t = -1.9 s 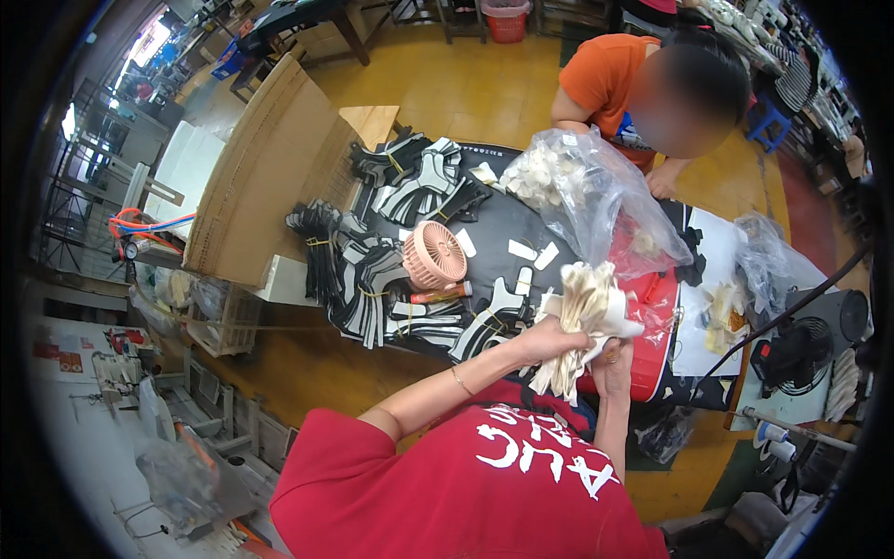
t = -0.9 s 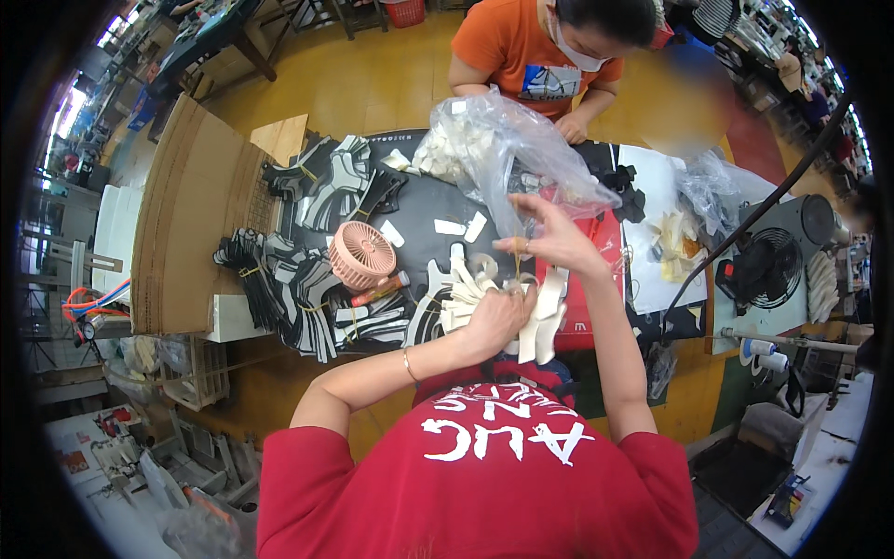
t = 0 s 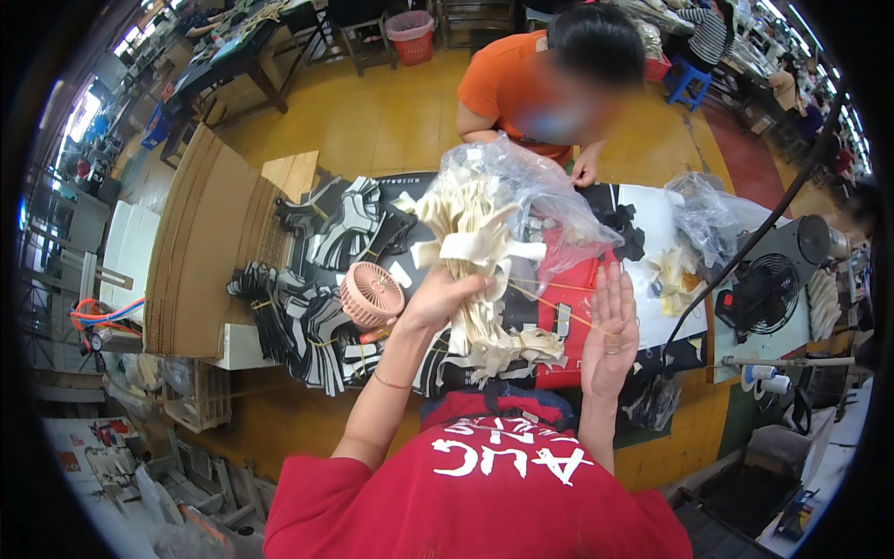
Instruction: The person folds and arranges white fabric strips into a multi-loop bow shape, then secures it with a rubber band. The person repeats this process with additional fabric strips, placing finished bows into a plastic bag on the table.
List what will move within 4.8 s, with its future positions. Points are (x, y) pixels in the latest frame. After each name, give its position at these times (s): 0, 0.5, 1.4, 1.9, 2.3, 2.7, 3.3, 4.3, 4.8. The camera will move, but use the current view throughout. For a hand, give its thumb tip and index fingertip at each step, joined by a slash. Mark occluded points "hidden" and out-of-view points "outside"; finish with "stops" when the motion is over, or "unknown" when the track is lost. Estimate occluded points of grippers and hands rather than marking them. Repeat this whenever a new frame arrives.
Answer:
bundle of cream fabric strips: (472, 266) (526, 369) (490, 348) (441, 337) (393, 303) (419, 277) (417, 251) stops
yellow rubber band: (556, 307) (566, 339) (470, 329) (428, 323) (382, 289) (414, 274) (400, 237) stops
left hand: (487, 282)/(492, 263) (527, 398)/(549, 372) (506, 352)/(507, 313) (427, 374)/(455, 339) (383, 301)/(393, 310) (327, 244)/(349, 255) (305, 244)/(303, 247) (463, 331)/(457, 310) (334, 267)/(331, 260)
right hand: (625, 323)/(621, 272) (568, 389)/(536, 288) (493, 328)/(478, 281) (496, 330)/(451, 309) (448, 291)/(407, 288) (454, 262)/(427, 261) (501, 281)/(495, 256) (673, 296)/(698, 274) (503, 273)/(506, 265)

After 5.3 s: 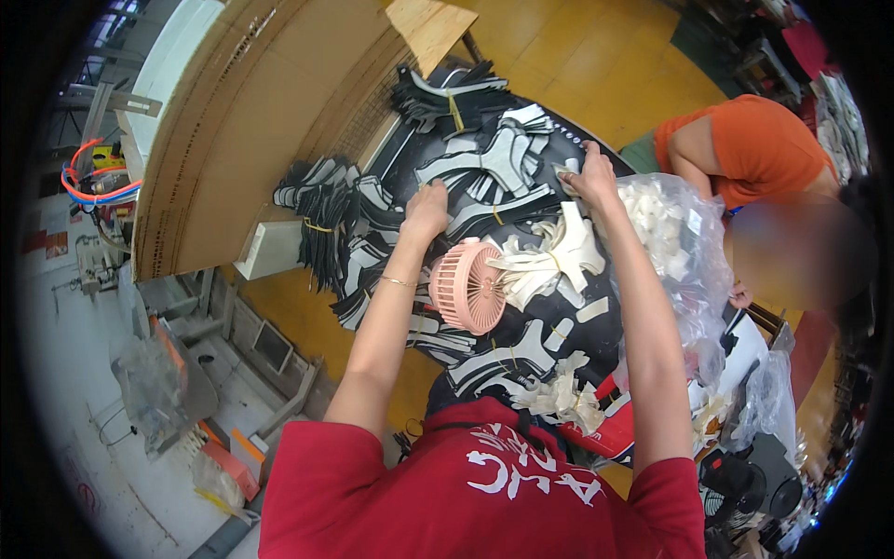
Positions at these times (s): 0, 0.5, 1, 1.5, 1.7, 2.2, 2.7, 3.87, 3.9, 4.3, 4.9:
bundle of cream fabric strips: (552, 260) (552, 260) (552, 260) (548, 262) (551, 243) (545, 221) stops
small pink fan: (468, 286) (468, 286) (468, 286) (473, 288) (473, 291) (467, 311) (470, 291) (475, 274) stops
bunch of small white fabric tabs: hidden (581, 316) (588, 312) (597, 333) (597, 333) (597, 333) (597, 333) (603, 321) (608, 320) (621, 333) (605, 306)
small banded stack of white tabs: (568, 175) (600, 203) hidden hidden hidden hidden hidden hidden hidden hidden hidden
left hand: (436, 212)/(435, 194) (437, 209)/(435, 203) (562, 300)/(564, 286) (467, 341)/(488, 265) (468, 329)/(480, 294) (460, 347)/(472, 343) (471, 328)/(473, 296) (513, 359)/(517, 351) (517, 352)/(520, 342) (567, 300)/(557, 278) (580, 294)/(575, 282)
right hand: (564, 172)/(589, 142) (590, 212)/(597, 213) (595, 319)/(600, 282) (555, 289)/(545, 258) (541, 253)/(533, 224) (503, 269)/(493, 244) (512, 269)/(496, 248) (578, 283)/(586, 267) (585, 282)/(591, 267) (601, 304)/(601, 295) (582, 286)/(594, 272)

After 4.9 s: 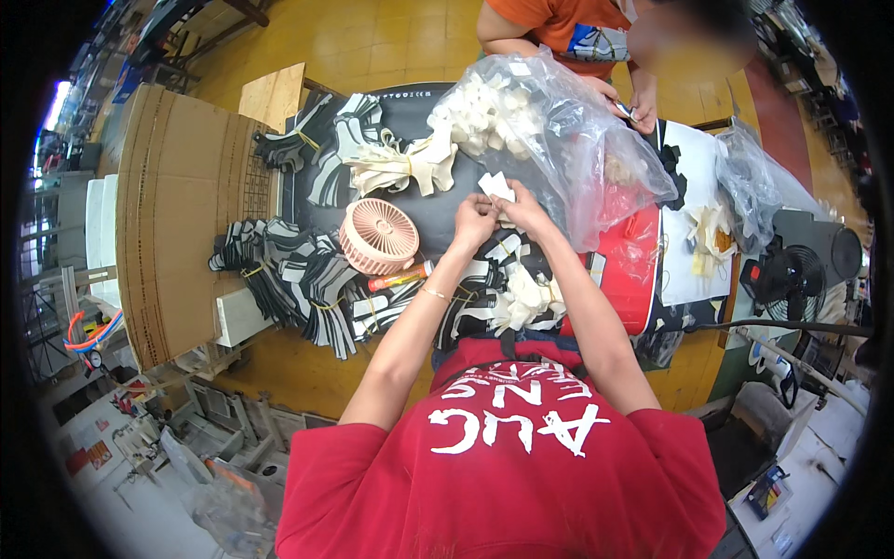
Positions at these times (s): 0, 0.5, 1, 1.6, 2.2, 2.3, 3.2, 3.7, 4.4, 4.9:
bundle of cream fabric strips: (528, 299) (528, 299) (544, 283) (521, 281) (489, 293) (494, 297) (540, 281) (544, 293) (546, 280) (537, 288)
bunch of small white fabric tabs: (496, 190) (563, 223) (633, 329) (637, 291) (631, 313) (617, 308) (637, 288) stops
left hand: (498, 207)/(490, 201) (523, 233)/(519, 211) (541, 311)/(555, 264) (532, 306)/(525, 283) (492, 302)/(531, 275) (485, 308)/(541, 280) (549, 297)/(513, 247) (533, 285)/(535, 279) (541, 293)/(540, 285) (534, 291)/(527, 281)
right hand: (491, 198)/(499, 182) (547, 215)/(543, 201) (614, 318)/(625, 301) (624, 288)/(643, 280) (625, 306)/(632, 294) (611, 302)/(621, 290) (571, 289)/(570, 279) (589, 322)/(592, 311) (549, 292)/(550, 275) (547, 278)/(557, 286)

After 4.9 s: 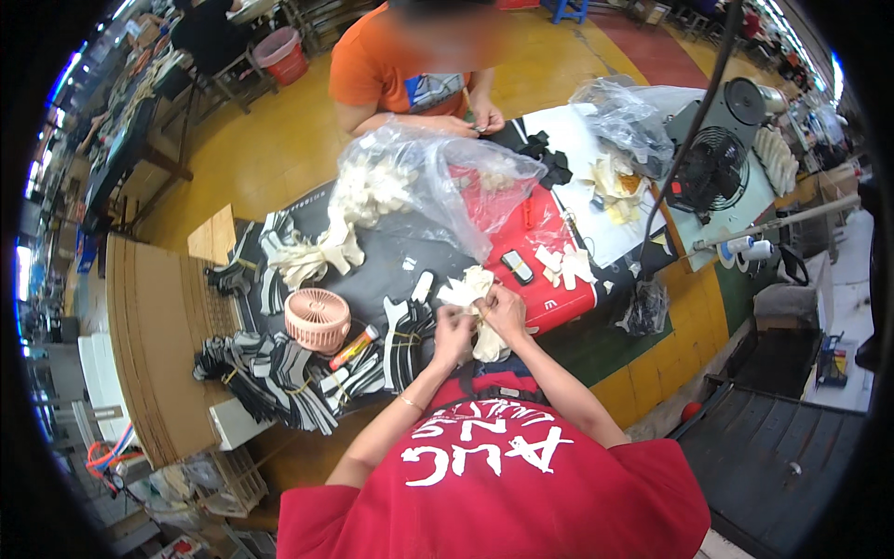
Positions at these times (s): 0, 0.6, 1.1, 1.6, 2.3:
left hand: (472, 315)/(464, 310) (491, 312)/(482, 299) (486, 313)/(477, 292) (474, 325)/(475, 303) (323, 254)/(323, 229)
right hand: (479, 300)/(492, 302) (493, 292)/(501, 300) (481, 304)/(497, 301) (496, 315)/(493, 286) (470, 320)/(489, 293)

